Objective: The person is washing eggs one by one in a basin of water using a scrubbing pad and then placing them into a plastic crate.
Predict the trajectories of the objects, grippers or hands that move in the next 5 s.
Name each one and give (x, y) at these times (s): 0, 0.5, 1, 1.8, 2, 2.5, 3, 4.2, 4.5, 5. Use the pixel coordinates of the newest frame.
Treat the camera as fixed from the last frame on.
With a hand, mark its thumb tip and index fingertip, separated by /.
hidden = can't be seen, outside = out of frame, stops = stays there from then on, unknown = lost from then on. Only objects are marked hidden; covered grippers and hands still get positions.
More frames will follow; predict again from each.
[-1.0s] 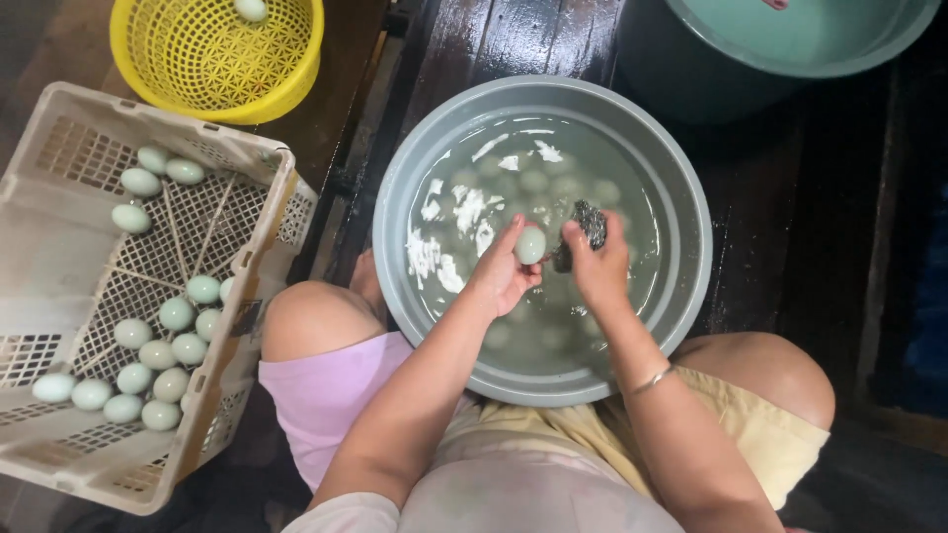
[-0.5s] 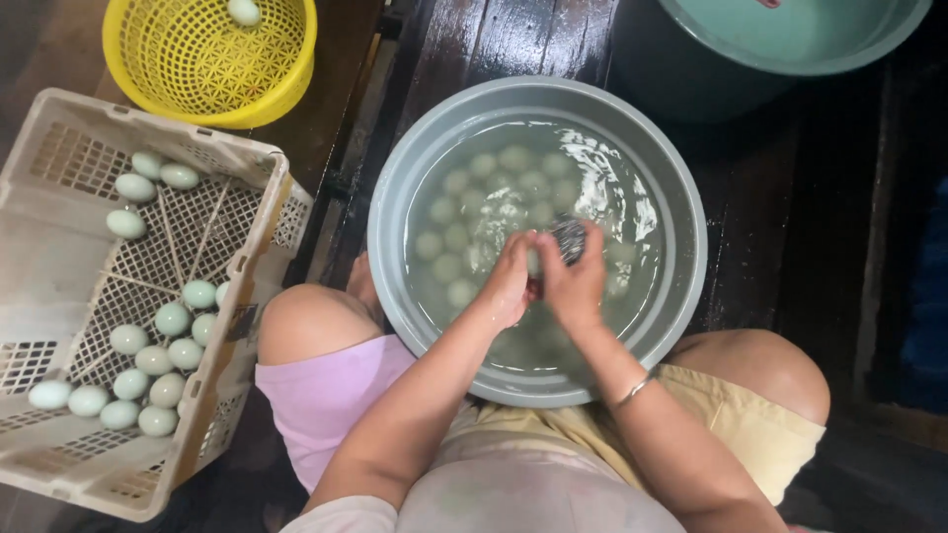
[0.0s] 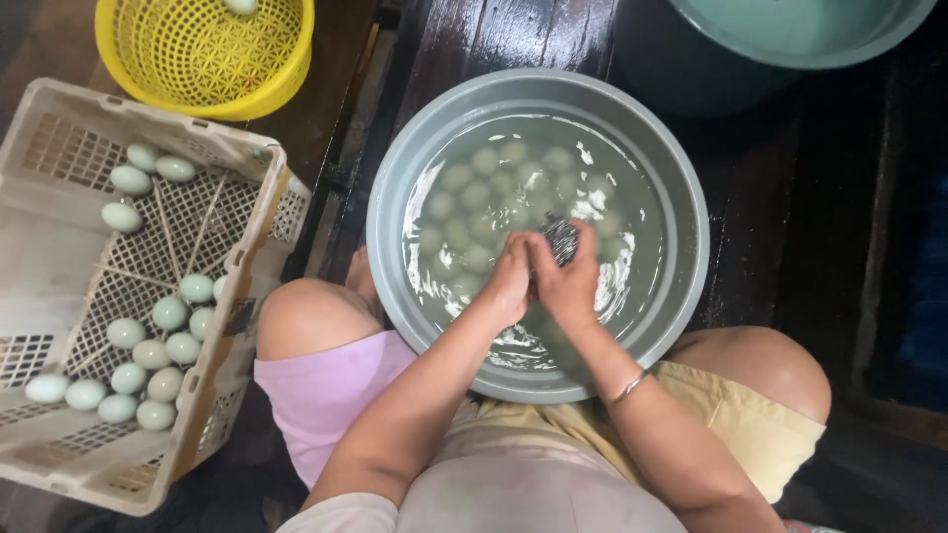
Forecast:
pale green egg: (535, 259) (536, 262) (540, 254) (537, 260) (536, 264) (537, 261) (542, 270) (536, 270) (506, 237) (482, 192)
steel wool scrubbing pad: (558, 240) (572, 231) (576, 227) (571, 230) (564, 235) (574, 229) (575, 226) (570, 228) (570, 230) (564, 236)
left hand: (521, 231)/(538, 237) (525, 233)/(536, 240) (534, 225)/(531, 232) (532, 229)/(546, 244) (535, 227)/(547, 246) (531, 232)/(546, 252) (537, 240)/(551, 252) (539, 240)/(546, 253) (524, 232)/(512, 227) (510, 190)/(490, 169)
right hand: (535, 232)/(567, 216) (541, 228)/(566, 220) (549, 235)/(584, 212) (547, 232)/(577, 211) (538, 236)/(572, 215) (547, 231)/(584, 211) (555, 228)/(577, 217) (545, 230)/(575, 214) (546, 227)/(574, 216) (540, 238)/(570, 224)

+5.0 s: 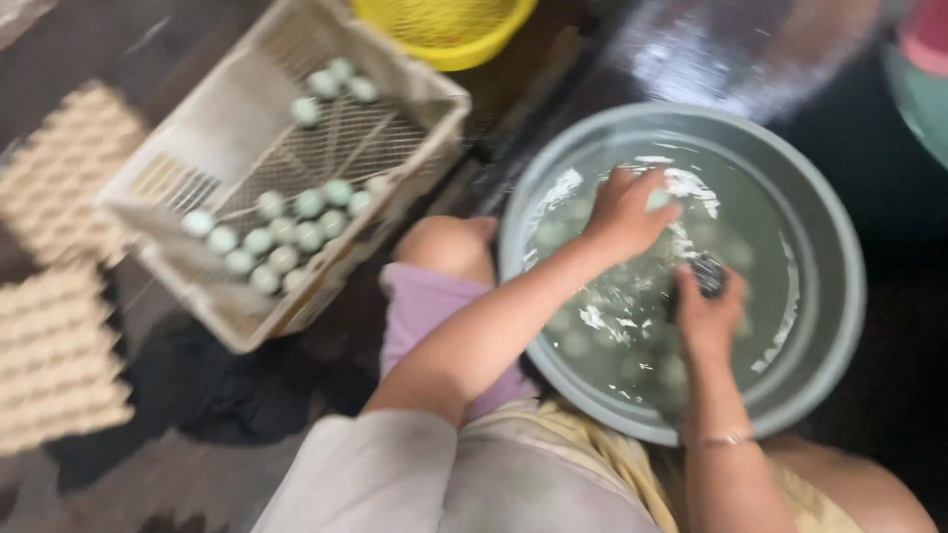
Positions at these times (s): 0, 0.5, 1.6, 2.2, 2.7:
pale green egg: (659, 200) (288, 144) hidden (296, 233) (296, 233)
steel wool scrubbing pad: (705, 277) (709, 301) (677, 307) (649, 303) (644, 287)
left hand: (676, 212)/(665, 186) (316, 144)/(293, 131) (267, 173)/(245, 168) (632, 300)/(631, 292) (611, 328)/(597, 334)
right hand: (680, 269)/(715, 268) (686, 296)/(716, 291) (662, 314)/(685, 301) (640, 316)/(657, 296) (632, 299)/(658, 275)

